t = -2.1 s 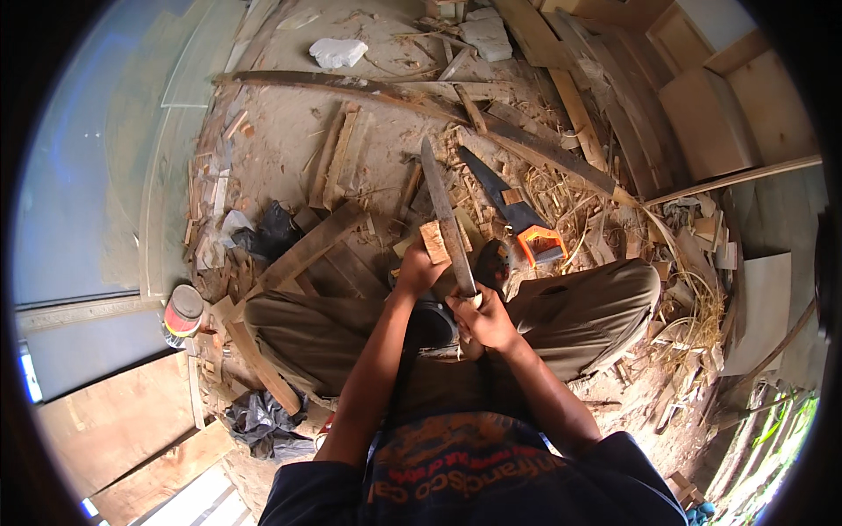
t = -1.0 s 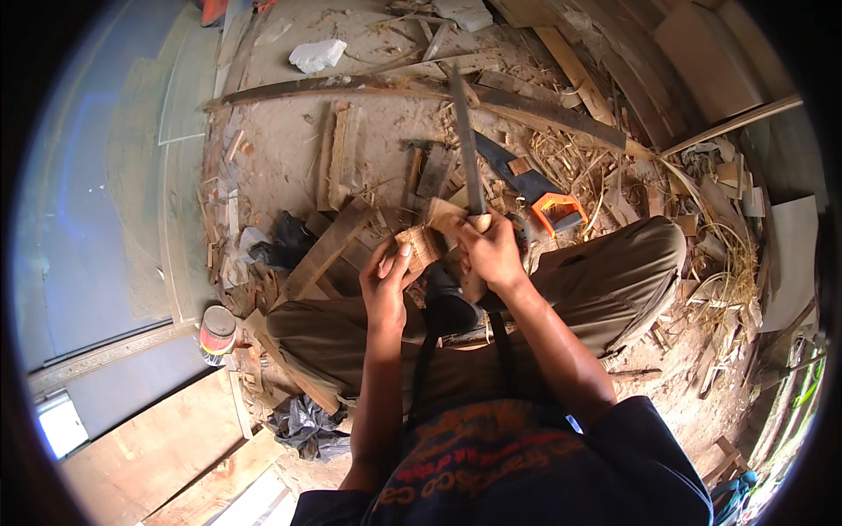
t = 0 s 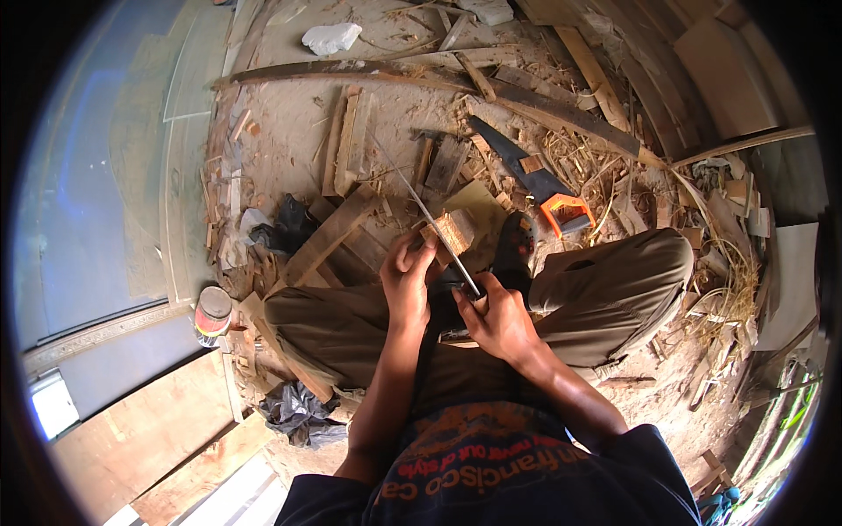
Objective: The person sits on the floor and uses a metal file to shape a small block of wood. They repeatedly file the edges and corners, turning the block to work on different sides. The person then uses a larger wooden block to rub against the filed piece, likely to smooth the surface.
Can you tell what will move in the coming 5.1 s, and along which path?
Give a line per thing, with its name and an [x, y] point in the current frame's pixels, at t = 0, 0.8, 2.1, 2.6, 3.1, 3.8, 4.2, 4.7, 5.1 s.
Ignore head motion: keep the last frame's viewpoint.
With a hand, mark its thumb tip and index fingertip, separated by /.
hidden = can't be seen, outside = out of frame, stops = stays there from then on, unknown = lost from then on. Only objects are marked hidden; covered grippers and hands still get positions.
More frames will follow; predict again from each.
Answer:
long machete with wooden handle: [438, 233] [490, 198] [456, 188] [449, 190] [448, 194] [464, 186] [469, 191] [459, 190] [464, 183]
wooden block: [451, 234] [449, 234] [457, 211] [456, 213] [454, 215] [468, 208] stops
left hand: [427, 240]/[425, 227] [473, 249]/[427, 215] [470, 236]/[442, 196] [468, 237]/[440, 197] [468, 237]/[441, 197] [480, 238]/[456, 198] [480, 236]/[456, 197] stops
right hand: [461, 298]/[473, 287] [477, 275]/[489, 268] [470, 271]/[486, 211] [468, 274]/[483, 213] [469, 275]/[485, 211] [483, 277]/[501, 215] [485, 276]/[502, 214] [484, 278]/[501, 212] [488, 272]/[507, 206]

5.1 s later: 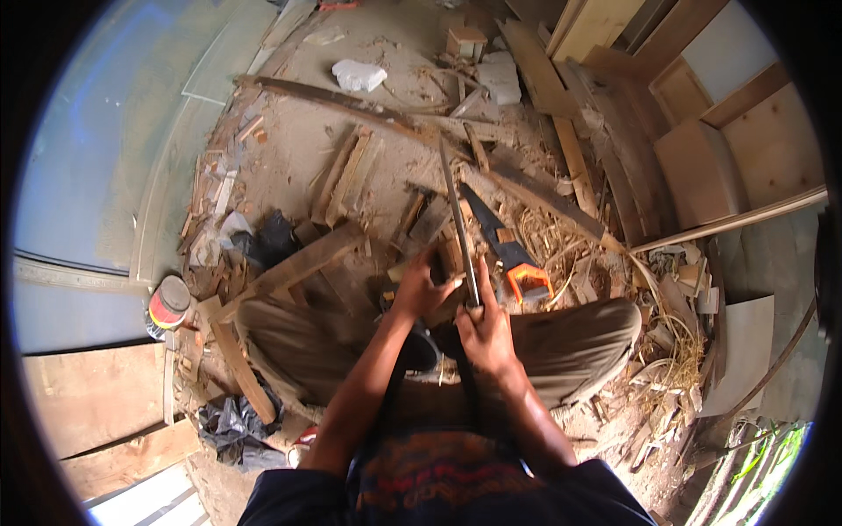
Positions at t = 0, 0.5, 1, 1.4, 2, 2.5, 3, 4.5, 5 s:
long machete with wooden handle: [460, 233] [469, 234] [494, 230] [502, 221] [481, 226] [479, 224] [473, 223] [498, 241] [479, 230]
wooden block: [454, 258] [454, 260] [473, 260] [479, 256] [470, 263] [472, 260] [466, 260] [476, 264] [471, 266]
right hand: [466, 312]/[492, 258] [469, 321]/[498, 263] [481, 320]/[510, 267] [488, 317]/[517, 262] [481, 313]/[507, 264] [479, 313]/[505, 262] [478, 309]/[504, 256] [480, 316]/[495, 283] [482, 319]/[490, 291]

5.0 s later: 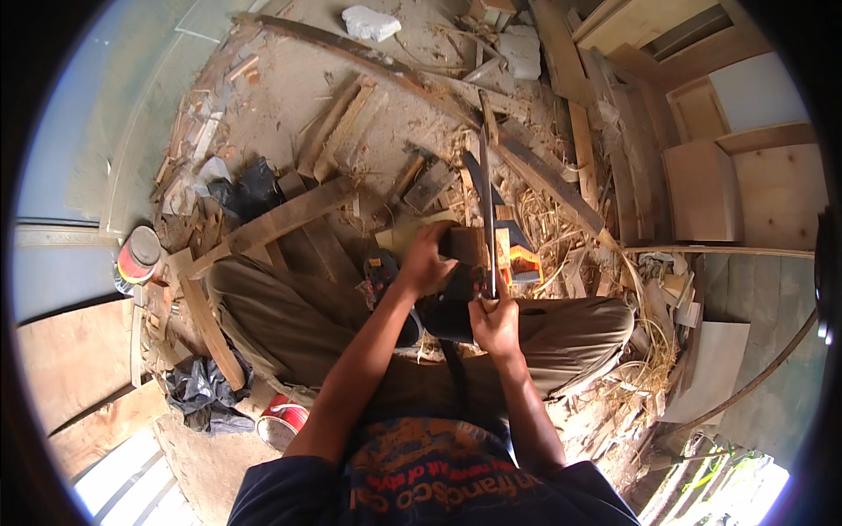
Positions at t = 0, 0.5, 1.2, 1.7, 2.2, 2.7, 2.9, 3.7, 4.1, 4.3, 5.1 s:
long machete with wooden handle: [488, 210] [485, 224] [526, 187] [483, 180] [506, 176] [405, 230] [392, 234] [393, 227] [395, 225] [401, 227] [392, 233]
wooden block: [471, 246] [471, 240] [442, 198] [432, 220] [389, 220] [390, 233] [395, 237] [400, 235] [402, 233] [398, 235] [395, 240]
left hand: [459, 261]/[457, 224] [451, 255]/[449, 220] [446, 231]/[418, 190] [423, 231]/[420, 188] [368, 196]/[372, 178] [369, 221]/[365, 207] [374, 231]/[373, 220] [373, 234]/[370, 219] [376, 232]/[370, 218] [378, 230]/[370, 216] [373, 239]/[366, 226]
right hand: [479, 306]/[490, 277] [472, 304]/[488, 272] [462, 241]/[478, 245] [443, 239]/[448, 231] [490, 218]/[495, 233] [404, 292]/[417, 288] [398, 297]/[412, 289] [404, 291]/[413, 284] [406, 290]/[420, 281] [410, 291]/[421, 281] [405, 296]/[414, 282]

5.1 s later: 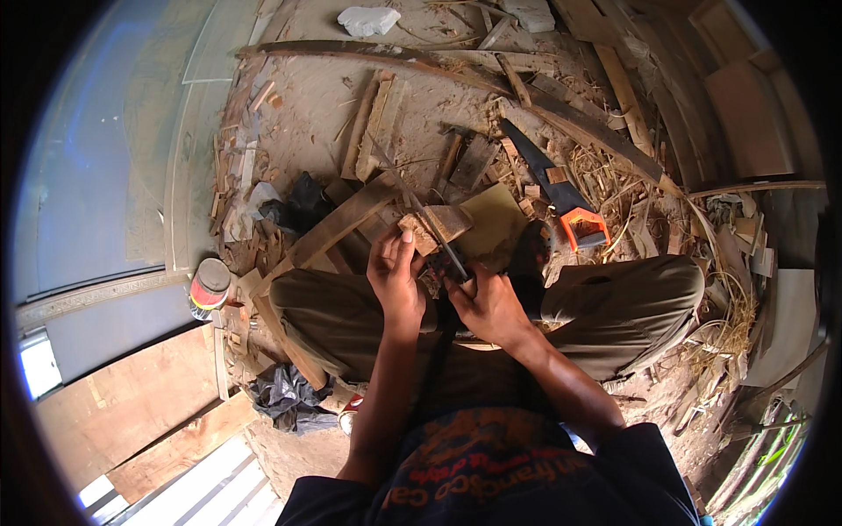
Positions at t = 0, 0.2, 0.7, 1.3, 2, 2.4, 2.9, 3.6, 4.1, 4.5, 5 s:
long machete with wooden handle: [428, 221] [418, 223] [431, 224] [425, 211] [426, 225] [417, 216] [408, 222] [426, 232] [417, 210] [425, 235] [472, 213]
right hand: [452, 282]/[460, 266] [451, 290]/[459, 273] [452, 289]/[458, 272] [455, 292]/[462, 277] [457, 290]/[462, 274] [454, 292]/[461, 273] [454, 295]/[459, 274] [459, 293]/[463, 276] [460, 292]/[465, 279] [462, 294]/[467, 283] [482, 280]/[490, 293]

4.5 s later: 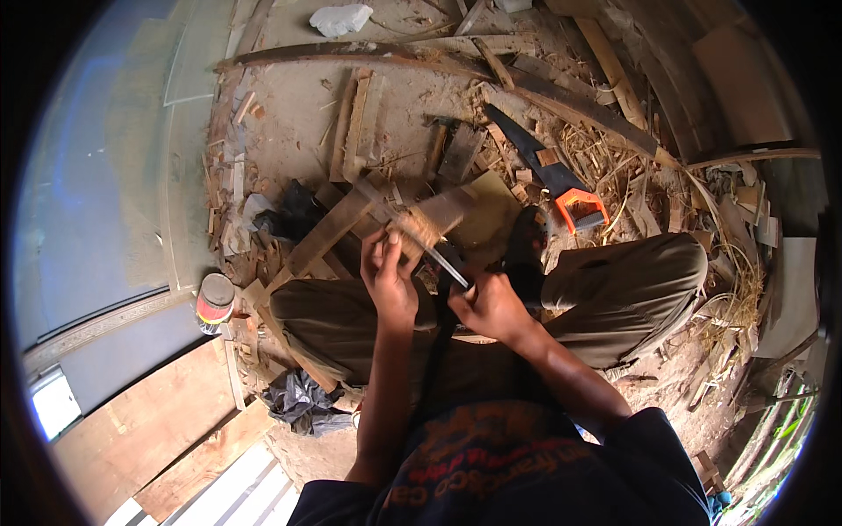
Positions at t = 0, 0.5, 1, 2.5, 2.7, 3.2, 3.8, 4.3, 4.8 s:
long machete with wooden handle: [413, 235] [458, 210] [445, 219] [418, 235] [420, 222] [409, 211] [420, 235] [416, 212] [410, 218]
left hand: [390, 236]/[386, 227] [387, 226]/[376, 210] [395, 238]/[389, 220] [405, 237]/[394, 217] [407, 234]/[397, 214] [400, 234]/[393, 215] [398, 239]/[394, 220] [406, 238]/[401, 220] [406, 235]/[401, 218]
right hand: [456, 292]/[460, 280] [473, 278]/[483, 290] [467, 281]/[462, 302] [461, 283]/[467, 273] [461, 277]/[469, 263] [458, 282]/[463, 273] [460, 284]/[466, 272] stops

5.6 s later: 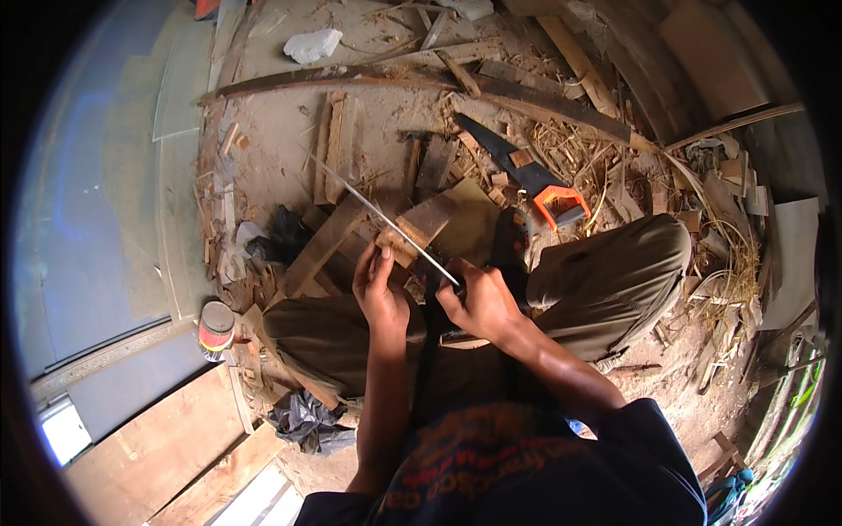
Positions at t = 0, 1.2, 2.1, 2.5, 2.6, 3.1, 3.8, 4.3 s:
long machete with wooden handle: [392, 226] [390, 233] [394, 230] [405, 232] [407, 229] [407, 229] [412, 229] [413, 224]
left hand: [385, 249]/[378, 233] [385, 246]/[382, 231] [389, 243]/[388, 227] [384, 247]/[384, 231] [381, 243]/[379, 227] [384, 237]/[384, 223] [383, 237]/[382, 223] [383, 228]/[381, 216]

